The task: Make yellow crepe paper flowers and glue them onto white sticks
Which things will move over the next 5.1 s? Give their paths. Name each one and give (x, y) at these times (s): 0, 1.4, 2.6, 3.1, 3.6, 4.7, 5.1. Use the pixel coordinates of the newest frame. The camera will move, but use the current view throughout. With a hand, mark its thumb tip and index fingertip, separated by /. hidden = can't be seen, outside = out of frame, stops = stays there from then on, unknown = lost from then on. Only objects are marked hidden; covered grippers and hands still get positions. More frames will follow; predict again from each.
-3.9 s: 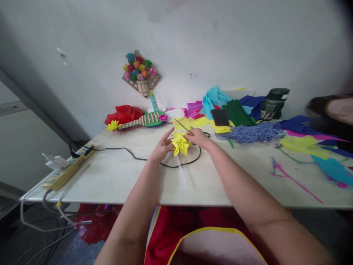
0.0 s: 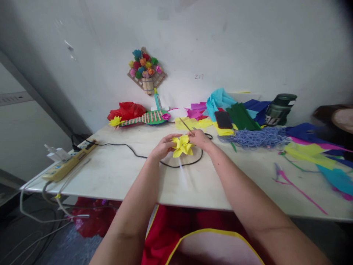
thin wooden stick: (188, 127) (183, 136) (181, 138) stops
left hand: (177, 145)/(181, 135) (172, 145)/(179, 137) (175, 140)/(177, 140) (176, 140)/(179, 140) stops
right hand: (187, 139)/(185, 139) (190, 139)/(183, 137) (184, 140)/(177, 137) (183, 140)/(176, 136) (181, 139)/(178, 140) stops

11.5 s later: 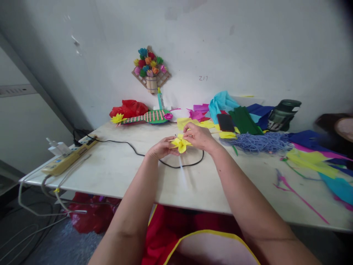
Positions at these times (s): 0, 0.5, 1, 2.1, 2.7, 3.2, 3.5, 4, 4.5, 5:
yellow crepe paper flower: (181, 144) (180, 144) (182, 145) (182, 144) (170, 132) (170, 132) (170, 132) (172, 134) (176, 137) (176, 138)
thin wooden stick: (181, 138) (180, 139) (182, 140) (184, 135) (183, 118) (182, 119) (181, 119) (185, 122) (191, 125) (192, 126)
white hot glue gun: (184, 149) (184, 149) (184, 149) (184, 149) (184, 149) (184, 147) (195, 139) (205, 127) (199, 130) (197, 132)
left hand: (175, 147)/(180, 142) (174, 144)/(179, 142) (177, 147)/(181, 142) (178, 141)/(181, 142) (166, 128)/(168, 131) (165, 129)/(166, 133) (164, 129)/(166, 133) (167, 129)/(168, 134) (171, 131)/(172, 137) (171, 132)/(173, 137)
right hand: (184, 137)/(184, 139) (185, 137)/(184, 139) (185, 139)/(185, 141) (186, 138)/(184, 139) (191, 139)/(191, 139) (191, 147)/(186, 142) (196, 141)/(195, 139) (201, 136)/(202, 136) (194, 138)/(195, 134) (194, 139)/(194, 133)

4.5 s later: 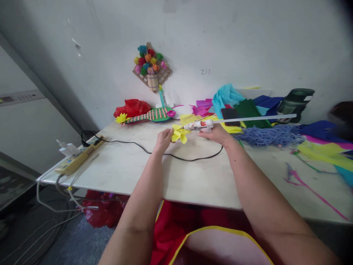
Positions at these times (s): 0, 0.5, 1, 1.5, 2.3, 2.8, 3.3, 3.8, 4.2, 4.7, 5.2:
yellow crepe paper flower: (180, 134) (180, 135) (180, 135) (180, 135) (167, 127) (166, 126) (176, 131) (184, 139) stops
thin wooden stick: (195, 121) (196, 122) (196, 122) (196, 121) (174, 113) (173, 109) (189, 118) (191, 132) (194, 137) stops
white hot glue gun: (203, 126) (201, 128) (201, 128) (200, 128) (204, 126) (188, 137) (187, 143) stops
left hand: (174, 129)/(176, 134) (175, 129)/(177, 134) (175, 129)/(177, 135) (175, 129)/(176, 135) (160, 124)/(163, 128) (158, 123)/(162, 126) (170, 126)/(172, 130) (179, 133)/(180, 137) (183, 135)/(184, 139) (181, 142)/(184, 131) (182, 142)/(183, 134)
right hand: (199, 134)/(199, 130) (198, 135)/(198, 129) (196, 135)/(198, 129) (197, 134)/(199, 130) (199, 133)/(202, 130) (194, 141)/(190, 132) (193, 132)/(194, 128) (194, 133)/(191, 125) (195, 140)/(189, 132) (197, 137)/(191, 131) (196, 135)/(191, 133)

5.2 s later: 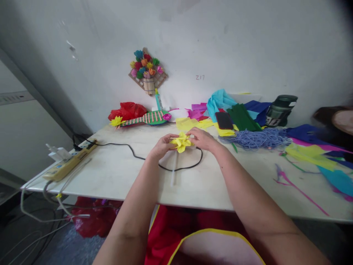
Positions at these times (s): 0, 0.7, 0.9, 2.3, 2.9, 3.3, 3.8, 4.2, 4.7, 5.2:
yellow crepe paper flower: (181, 142) (177, 138) (176, 137) (172, 133) (178, 134) stops
thin wooden stick: (190, 138) (188, 137) (188, 136) (190, 133) (203, 127) (195, 126) (196, 122) (192, 124) (189, 124) (198, 120)
left hand: (178, 145)/(178, 137) (173, 141)/(173, 134) (172, 140)/(171, 133) (170, 137)/(167, 129) (173, 138)/(168, 125) (177, 140)/(172, 126) (176, 138)/(171, 126) (177, 139)/(171, 126) (178, 139)/(173, 127) (175, 139)/(171, 127)
right hand: (191, 138)/(186, 136) (192, 136)/(191, 137) (192, 136)/(192, 136) (197, 133)/(197, 134) (192, 131)/(191, 132) (188, 134)/(191, 135) (192, 129)/(193, 131) (187, 133)/(189, 134) (188, 135)/(189, 136) (193, 128)/(195, 129)

